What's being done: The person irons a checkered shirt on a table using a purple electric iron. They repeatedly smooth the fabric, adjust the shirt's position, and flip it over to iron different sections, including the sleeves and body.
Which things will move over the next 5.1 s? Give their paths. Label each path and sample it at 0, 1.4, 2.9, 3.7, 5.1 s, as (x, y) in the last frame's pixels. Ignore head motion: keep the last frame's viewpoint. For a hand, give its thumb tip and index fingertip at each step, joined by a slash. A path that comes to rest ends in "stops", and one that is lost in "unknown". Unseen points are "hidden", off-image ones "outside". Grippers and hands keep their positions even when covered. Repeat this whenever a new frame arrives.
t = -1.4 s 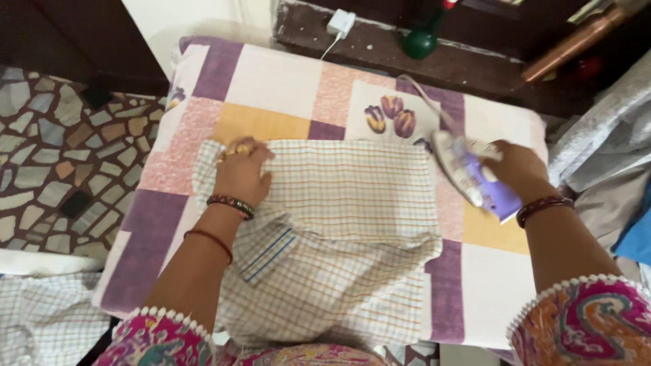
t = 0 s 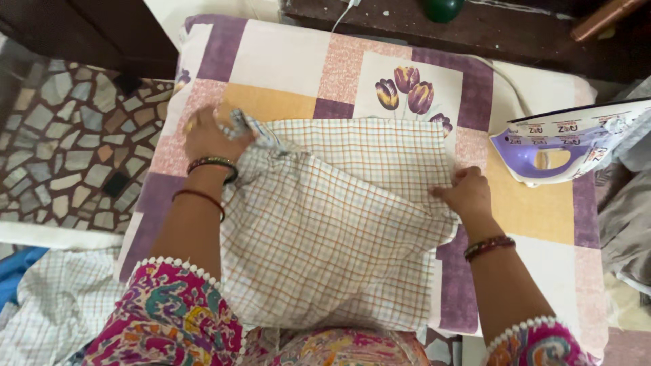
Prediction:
white checkered shirt: (336, 224) (336, 158) (342, 174) (310, 176) (332, 169)
purple and white electric iron: (559, 145) (559, 145) (441, 170) (358, 161) (396, 157)
left hand: (251, 133)/(209, 104) (243, 166)/(215, 126) (248, 144)/(205, 119) (262, 101)/(245, 73) (251, 136)/(244, 130)
right hand: (433, 190)/(461, 178) (454, 195)/(463, 191) (450, 173)/(448, 147) (361, 159)/(367, 135) (403, 161)/(403, 135)

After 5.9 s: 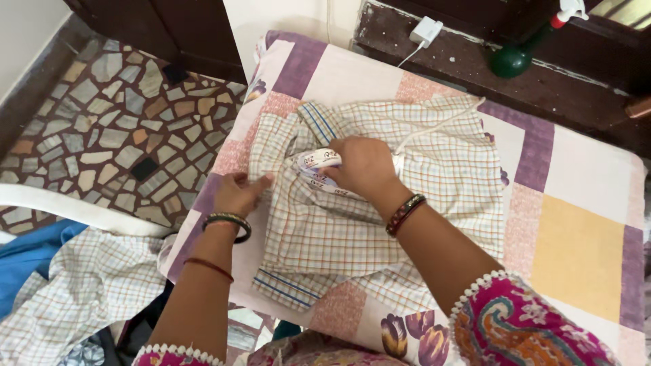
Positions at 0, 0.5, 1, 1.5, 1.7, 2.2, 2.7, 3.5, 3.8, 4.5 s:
white checkered shirt: (371, 208) (379, 204) (379, 195) (389, 224) (386, 216) (399, 205) (394, 212) (390, 183) (384, 182) (383, 178)
purple and white electric iron: (331, 171) (488, 212) (422, 213) (402, 195) (391, 181) (612, 200) (616, 194) stops
left hand: (272, 180)/(252, 179) (281, 216)/(253, 187) (313, 175)/(266, 140) (303, 159)/(292, 134) (293, 159)/(283, 134) (378, 220)/(389, 205) (330, 166)/(318, 140) (320, 101)/(299, 87) (310, 146)/(284, 138) (303, 172)/(306, 175)
right hand: (324, 174)/(333, 157) (496, 211)/(503, 184) (425, 219)/(421, 192) (398, 197)/(401, 172) (385, 179)/(392, 156) (608, 182)/(635, 173) (595, 219)/(608, 218) (522, 121)/(532, 116) (508, 204)/(518, 205) (520, 252)/(511, 252)

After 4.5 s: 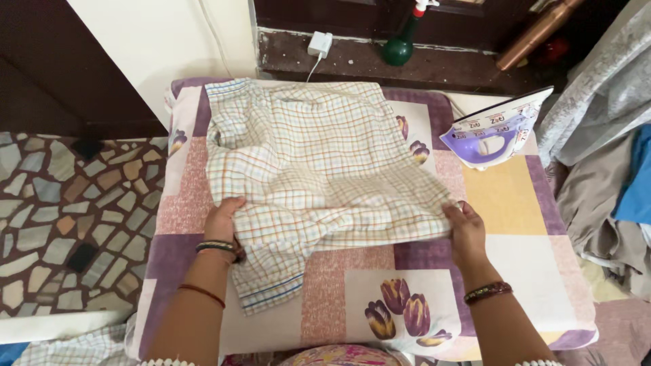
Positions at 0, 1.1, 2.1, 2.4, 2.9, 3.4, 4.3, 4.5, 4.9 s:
white checkered shirt: (315, 178) (328, 207) (329, 203) (318, 203) (323, 200) (325, 192) (296, 179) (300, 178) (294, 168)
purple and white electric iron: (493, 130) (493, 130) (427, 186) (407, 192) (413, 169) (411, 143) (333, 207) (300, 189) (297, 208)
left hand: (239, 196)/(245, 199) (252, 267)/(219, 248) (237, 183)/(218, 176) (212, 170)/(193, 169) (226, 179)/(200, 174) (232, 194)/(204, 187) (210, 206)/(216, 196) (207, 207)/(212, 195) (208, 206)/(202, 198)
right hand: (445, 202)/(440, 205) (445, 279)/(445, 279) (437, 178)/(440, 151) (409, 181)/(409, 157) (415, 150)/(419, 129) (410, 121)/(417, 104) (327, 193)/(330, 168) (295, 174)/(296, 149) (288, 197)/(285, 170)

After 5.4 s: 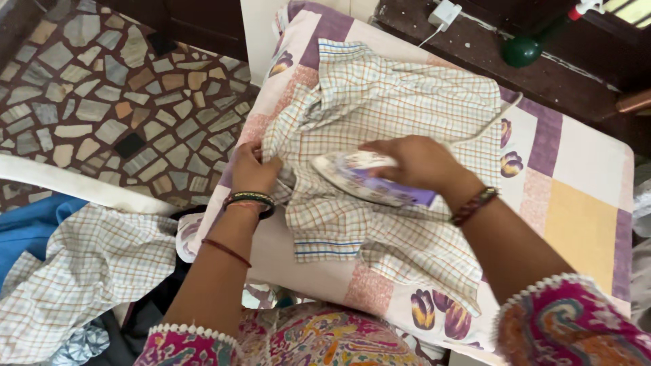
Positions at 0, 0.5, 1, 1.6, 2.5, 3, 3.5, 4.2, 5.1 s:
white checkered shirt: (387, 147) (377, 161) (409, 179) (419, 172) (395, 157) (378, 161) (367, 187) (411, 190) (428, 211)
purple and white electric iron: (371, 180) (443, 196) (489, 240) (452, 220) (378, 210) (438, 194) (408, 162) (483, 228) (514, 289)
left hand: (280, 155)/(265, 139) (388, 254)/(391, 245) (400, 274)/(394, 274) (308, 202)/(284, 194) (296, 166)/(276, 158) (336, 195)/(338, 182) (404, 275)/(408, 263) (473, 330)/(465, 319) (399, 229)/(398, 219)
right hand: (372, 174)/(364, 145) (436, 183)/(430, 156) (466, 226)/(447, 199) (427, 202)/(426, 176) (366, 214)/(357, 184) (426, 190)/(421, 163) (396, 147)/(397, 123) (459, 211)/(453, 186) (494, 280)/(477, 251)

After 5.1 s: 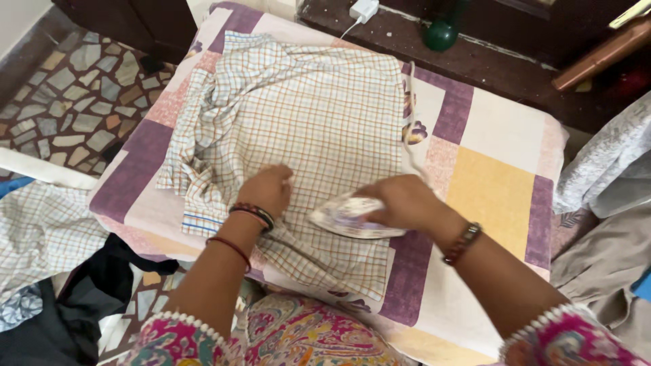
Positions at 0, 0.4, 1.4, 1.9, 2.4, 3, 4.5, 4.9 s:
white checkered shirt: (295, 153) (295, 153) (296, 155) (300, 125) (300, 117) (307, 113) (301, 138) (301, 138)
purple and white electric iron: (358, 217) (483, 168) (492, 149) stops
left hand: (288, 181)/(290, 173) (296, 200)/(297, 185) (217, 147)/(205, 132) (231, 110)/(205, 102) (269, 154)/(256, 150) (239, 147)/(242, 140) (250, 193)/(252, 189) (277, 211)/(291, 178)
right hand: (367, 223)/(357, 198) (485, 151)/(503, 144) (390, 199)/(401, 201) (390, 171)/(397, 168) (295, 203)/(303, 191) (381, 222)/(383, 211) (324, 220)/(320, 205) (323, 209)/(333, 173)

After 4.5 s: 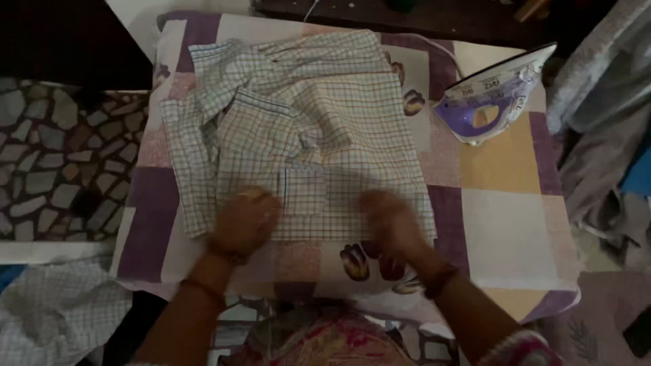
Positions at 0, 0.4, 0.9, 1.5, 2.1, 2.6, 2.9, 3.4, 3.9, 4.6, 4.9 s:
white checkered shirt: (300, 142) (300, 142) (300, 142) (300, 142) (300, 142) (300, 142) (300, 142) (301, 140) (300, 141) (304, 132) (297, 127)
purple and white electric iron: (493, 100) (493, 100) (493, 100) (493, 100) (407, 155) (333, 222) (282, 219) (362, 173) (418, 168) (279, 178) (256, 178)
left hand: (281, 212)/(280, 207) (309, 219)/(312, 183) (315, 221)/(334, 146) (314, 224)/(337, 155) (308, 219)/(282, 180) (204, 222)/(170, 209) (201, 201)/(163, 195) (264, 151)/(232, 128) (227, 137)/(224, 128) (223, 176)/(212, 169) (187, 163)/(176, 154)
right hand: (365, 215)/(357, 202) (355, 204)/(354, 165) (340, 208)/(335, 168) (466, 152)/(501, 134) (420, 150)/(426, 123) (326, 228)/(335, 200) (277, 219)/(285, 194) (364, 173)/(370, 145) (423, 163)/(435, 141) (291, 181)/(293, 154) (263, 176)/(268, 149)

